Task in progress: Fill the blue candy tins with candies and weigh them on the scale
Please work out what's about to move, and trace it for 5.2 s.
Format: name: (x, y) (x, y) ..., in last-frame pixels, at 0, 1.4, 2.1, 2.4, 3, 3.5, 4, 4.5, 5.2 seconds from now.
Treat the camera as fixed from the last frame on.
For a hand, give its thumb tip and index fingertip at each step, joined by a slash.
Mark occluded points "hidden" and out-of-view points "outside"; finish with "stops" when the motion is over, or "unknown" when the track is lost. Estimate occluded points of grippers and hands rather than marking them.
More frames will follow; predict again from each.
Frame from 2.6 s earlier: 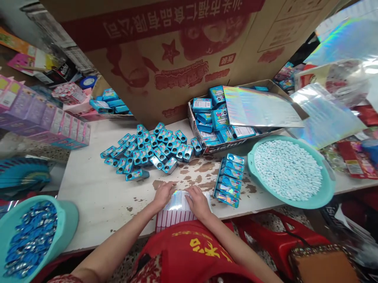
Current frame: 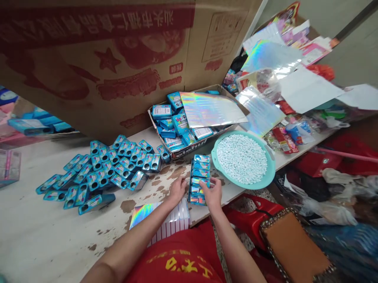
holographic sticker sheet with label strips: (165, 222) (153, 230) (150, 232) (152, 227) (163, 220) (163, 220) (154, 227) (146, 231) (147, 232)
left hand: (188, 181)/(190, 179) (142, 209)/(144, 212) (143, 205)/(143, 211) (145, 199)/(149, 197) (189, 171)/(191, 171) (189, 179)/(191, 176) (141, 210)/(138, 206) (138, 206)/(137, 211) (141, 210)/(141, 209)
right hand: (202, 180)/(209, 178) (156, 207)/(158, 211) (150, 220)/(147, 220) (158, 203)/(162, 206) (201, 173)/(202, 176) (207, 170)/(208, 169) (155, 209)/(155, 205) (145, 213)/(141, 207) (147, 215)/(142, 208)

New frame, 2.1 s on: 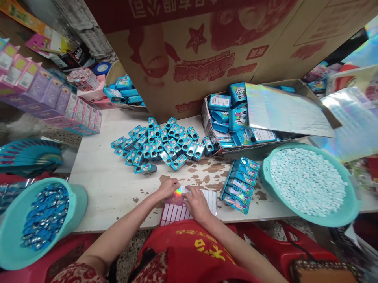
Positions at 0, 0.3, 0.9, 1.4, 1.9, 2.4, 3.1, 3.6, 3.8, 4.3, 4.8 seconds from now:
holographic sticker sheet with label strips: (182, 209) (187, 206) (201, 205) (201, 205) (187, 206) (182, 207) stops
left hand: (180, 184)/(178, 189) (185, 180)/(187, 180) (235, 171)/(237, 171) (228, 177)/(231, 175) (177, 187)/(173, 183) (177, 183)/(175, 187) stops
right hand: (185, 199)/(183, 198) (201, 189)/(203, 194) (249, 177)/(248, 181) (254, 177)/(256, 176) (190, 192)/(190, 188) (181, 191)/(178, 185) (182, 194)/(178, 186) (181, 196)/(177, 192) (182, 194)/(179, 185) (182, 195)/(177, 187) (184, 194)/(183, 197)

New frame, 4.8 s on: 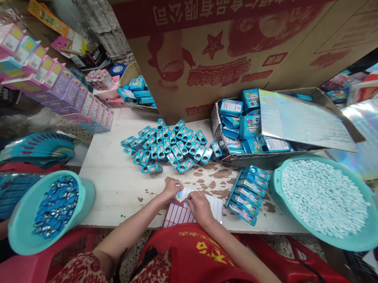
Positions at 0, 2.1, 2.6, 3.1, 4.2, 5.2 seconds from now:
holographic sticker sheet with label strips: (187, 211) (195, 208) (189, 211) (190, 211) (192, 205) (192, 205)

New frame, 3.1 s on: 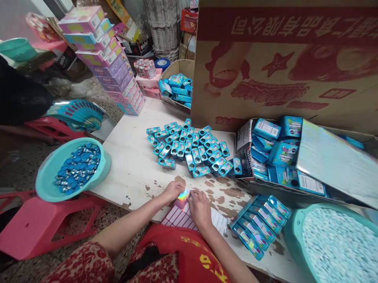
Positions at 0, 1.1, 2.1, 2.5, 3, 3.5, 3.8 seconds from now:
display tray of blue candy tins: (260, 224) (260, 224) (260, 224) (265, 222) (269, 225) (238, 219) (153, 198)
left hand: (187, 189)/(184, 190) (236, 202)/(229, 203) (266, 192)/(266, 188) (263, 196)/(255, 191) (274, 229)/(257, 206) (230, 216)/(224, 187) (147, 193)/(148, 181)
right hand: (190, 198)/(188, 191) (248, 204)/(244, 207) (287, 202)/(290, 203) (289, 214)/(287, 211) (262, 232)/(258, 223) unknown

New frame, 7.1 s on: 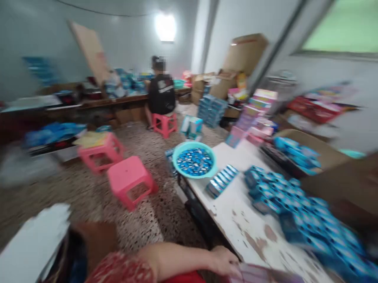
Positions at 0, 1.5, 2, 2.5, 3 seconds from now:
holographic sticker sheet with label strips: (263, 275) (298, 201) stops

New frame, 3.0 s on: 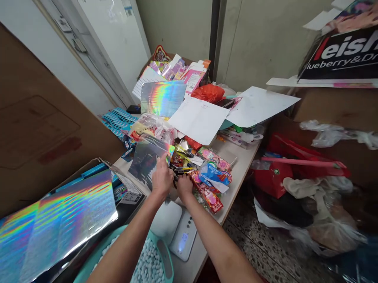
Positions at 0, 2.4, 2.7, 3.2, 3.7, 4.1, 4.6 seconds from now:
shiny holographic sheet: (150, 159) outside outside outside outside hidden hidden

